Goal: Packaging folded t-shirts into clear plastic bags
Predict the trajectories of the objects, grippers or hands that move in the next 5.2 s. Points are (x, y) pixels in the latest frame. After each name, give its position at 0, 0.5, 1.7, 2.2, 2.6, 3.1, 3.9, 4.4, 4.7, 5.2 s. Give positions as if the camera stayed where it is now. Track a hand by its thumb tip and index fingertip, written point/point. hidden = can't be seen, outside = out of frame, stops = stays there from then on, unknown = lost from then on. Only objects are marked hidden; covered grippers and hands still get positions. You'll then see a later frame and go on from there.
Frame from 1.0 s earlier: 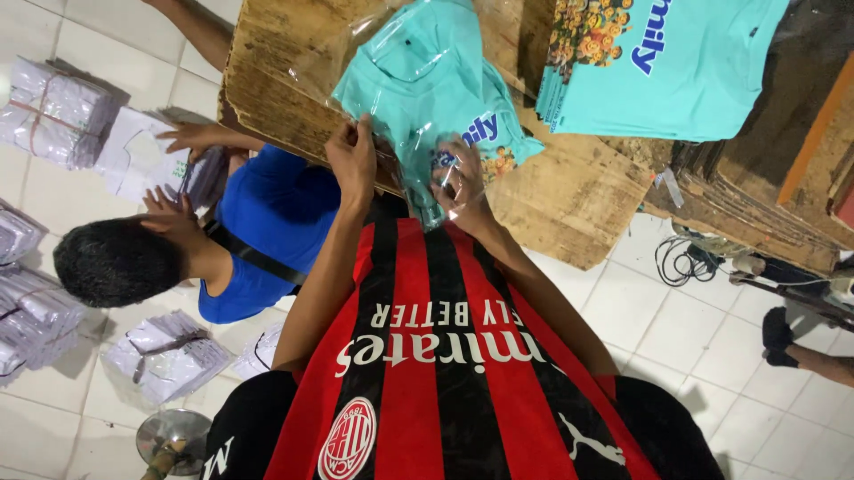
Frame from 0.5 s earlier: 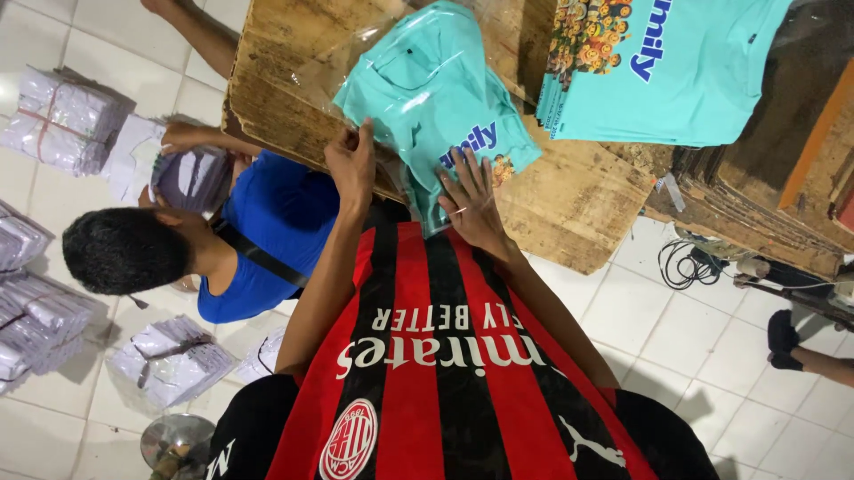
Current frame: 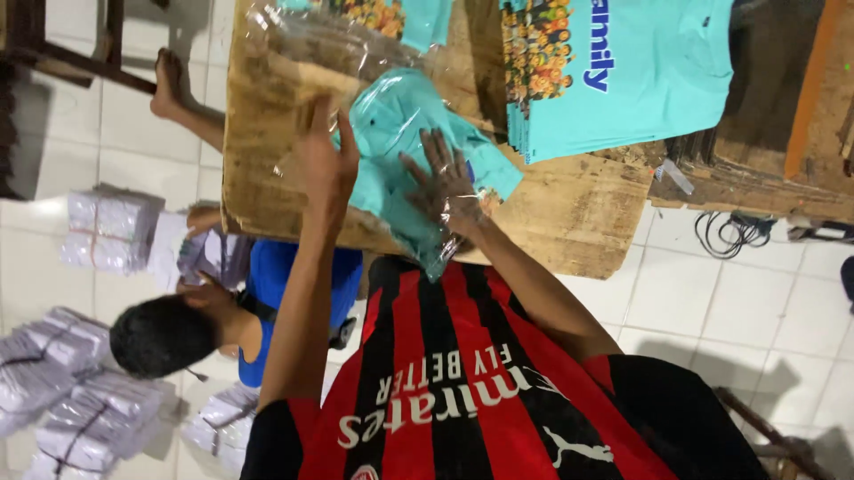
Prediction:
turquoise t-shirt in clear plastic bag: (420, 167) (422, 166) (426, 159) (415, 164) (410, 162) (413, 162) (401, 203) (423, 216) (486, 213) (379, 151)
left hand: (339, 112)/(336, 97) (376, 31)/(376, 40) (379, 125)/(371, 107) (365, 217)/(371, 226) (356, 216)/(366, 220) (361, 221)/(365, 225) (366, 235)/(364, 225) (382, 240)/(353, 224) (404, 241)/(412, 204) (397, 263)/(432, 248)
right hand: (407, 194)/(401, 154) (401, 221)/(388, 185) (444, 253)/(428, 239) (440, 215)/(442, 181) (448, 194)/(445, 165) (469, 247)/(460, 237) (467, 203)/(471, 182) (501, 211)/(496, 189) (560, 113)/(539, 110) (388, 142)/(394, 146)

